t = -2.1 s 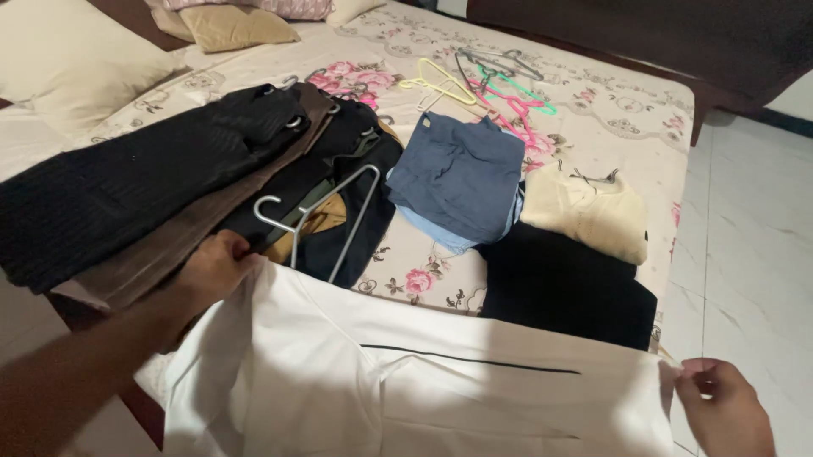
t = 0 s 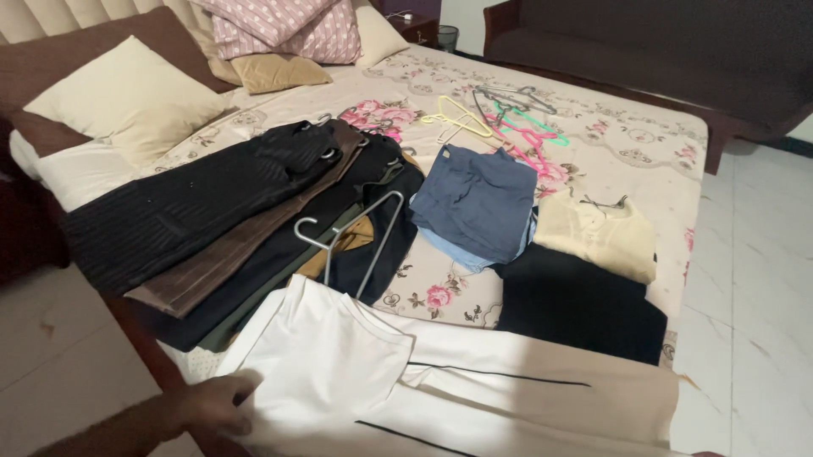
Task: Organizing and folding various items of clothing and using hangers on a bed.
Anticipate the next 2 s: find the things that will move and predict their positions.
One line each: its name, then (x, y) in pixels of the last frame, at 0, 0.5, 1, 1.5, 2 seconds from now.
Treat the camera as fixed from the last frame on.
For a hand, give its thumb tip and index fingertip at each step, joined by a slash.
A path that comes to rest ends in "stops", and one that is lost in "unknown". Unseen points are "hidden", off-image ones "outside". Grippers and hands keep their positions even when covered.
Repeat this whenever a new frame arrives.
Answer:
left hand: (253, 420)/(257, 393) (333, 313)/(324, 314) (305, 347)/(285, 354) (306, 288)/(327, 278) (283, 275)/(289, 269)

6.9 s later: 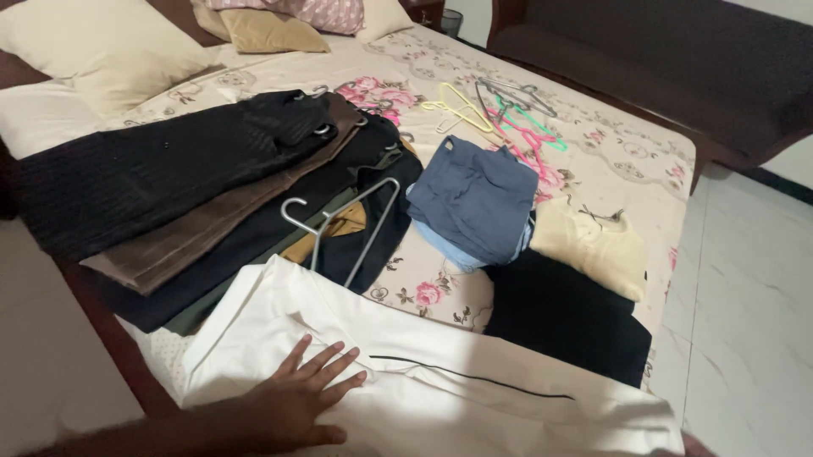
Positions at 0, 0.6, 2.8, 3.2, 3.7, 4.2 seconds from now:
white polo shirt: (419, 381) (345, 359) (343, 355) (349, 357) (349, 363) (332, 348)
left hand: (346, 440)/(364, 373) (383, 334)/(379, 331) (360, 375)/(370, 361) (362, 367)/(356, 352) (357, 362)/(342, 312) (341, 328)/(349, 305)
right hand: (766, 402)/(734, 343) (377, 399)/(387, 385) unknown

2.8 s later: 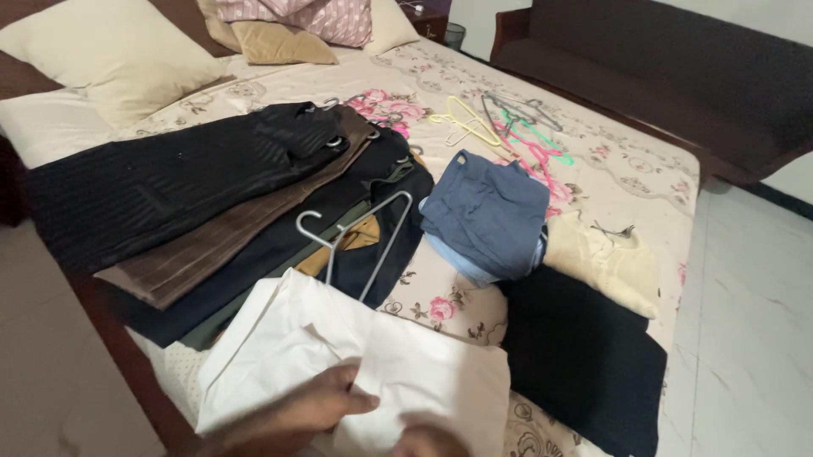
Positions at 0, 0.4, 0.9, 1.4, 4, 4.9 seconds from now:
white polo shirt: (356, 374) (361, 377) (359, 381) (345, 368) (399, 384) (589, 398)
left hand: (375, 397)/(383, 381) (377, 388)/(368, 372) (372, 384)/(356, 331) (357, 349)/(363, 324) (356, 391)/(359, 365) (546, 347)/(543, 326)

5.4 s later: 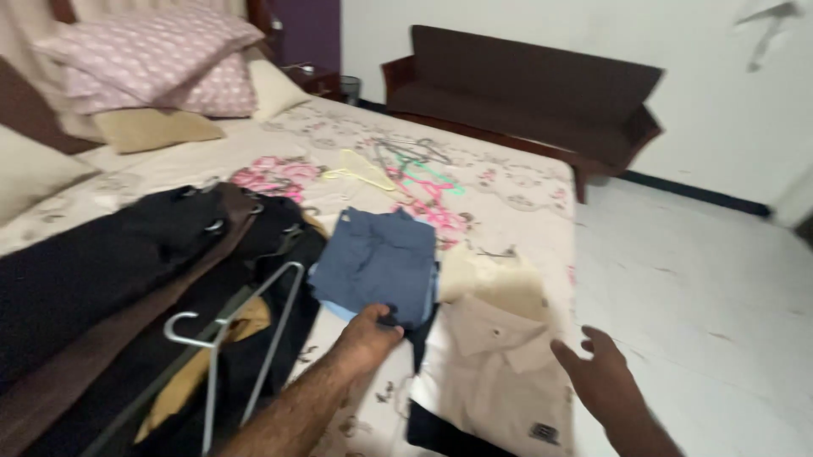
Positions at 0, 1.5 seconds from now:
gray plastic hanger: (245, 349) (321, 319)
left hand: (397, 329)/(378, 307) (265, 301)/(264, 304)

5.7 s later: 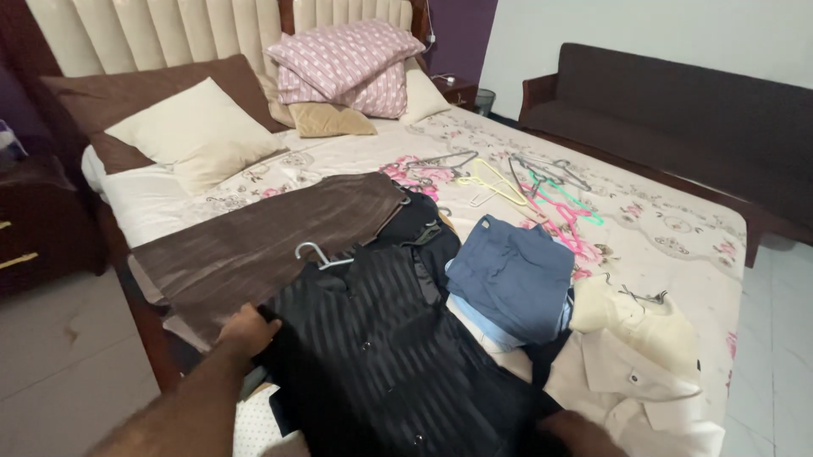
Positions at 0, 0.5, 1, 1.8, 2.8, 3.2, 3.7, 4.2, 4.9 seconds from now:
black striped shirt: (394, 368) (402, 378) (413, 390) (404, 407) (407, 402) (404, 401) (396, 381) (397, 386) (420, 419)
pale gray-white hanger: (333, 269) (348, 293) stops
left hand: (281, 322)/(254, 311) (286, 305)/(272, 287) outside outside outside/(428, 449) (434, 444)/(427, 418) (445, 433)/(436, 415) (449, 452)/(444, 435) (423, 400)/(389, 361)

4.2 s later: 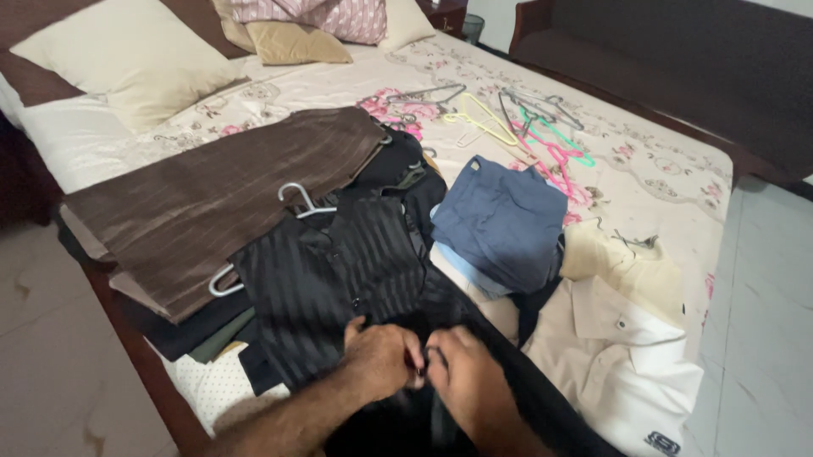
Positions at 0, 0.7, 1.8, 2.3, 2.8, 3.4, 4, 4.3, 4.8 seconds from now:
black striped shirt: (368, 317) (392, 349) (398, 361) (407, 354) (396, 355) (391, 354) (404, 354) (409, 343) (435, 338)
pale gray-white hanger: (313, 222) (313, 222) (313, 222) (313, 222) (313, 222) (313, 222) (347, 264) (356, 266) (366, 278)
left hand: (420, 378)/(415, 363) (396, 331)/(360, 293) (418, 302)/(413, 276) (414, 286)/(412, 274) (399, 306)/(402, 294) (391, 324)/(397, 309) (328, 284)/(312, 274) (343, 290)/(349, 248) (337, 246)/(338, 243)
right hand: (434, 353)/(435, 343) (458, 349)/(445, 348) (418, 303)/(431, 280) (426, 295)/(430, 282) (420, 299)/(426, 292) (420, 306)/(430, 300) (498, 271)/(489, 269) (510, 262)/(503, 261) (573, 263)/(578, 259)

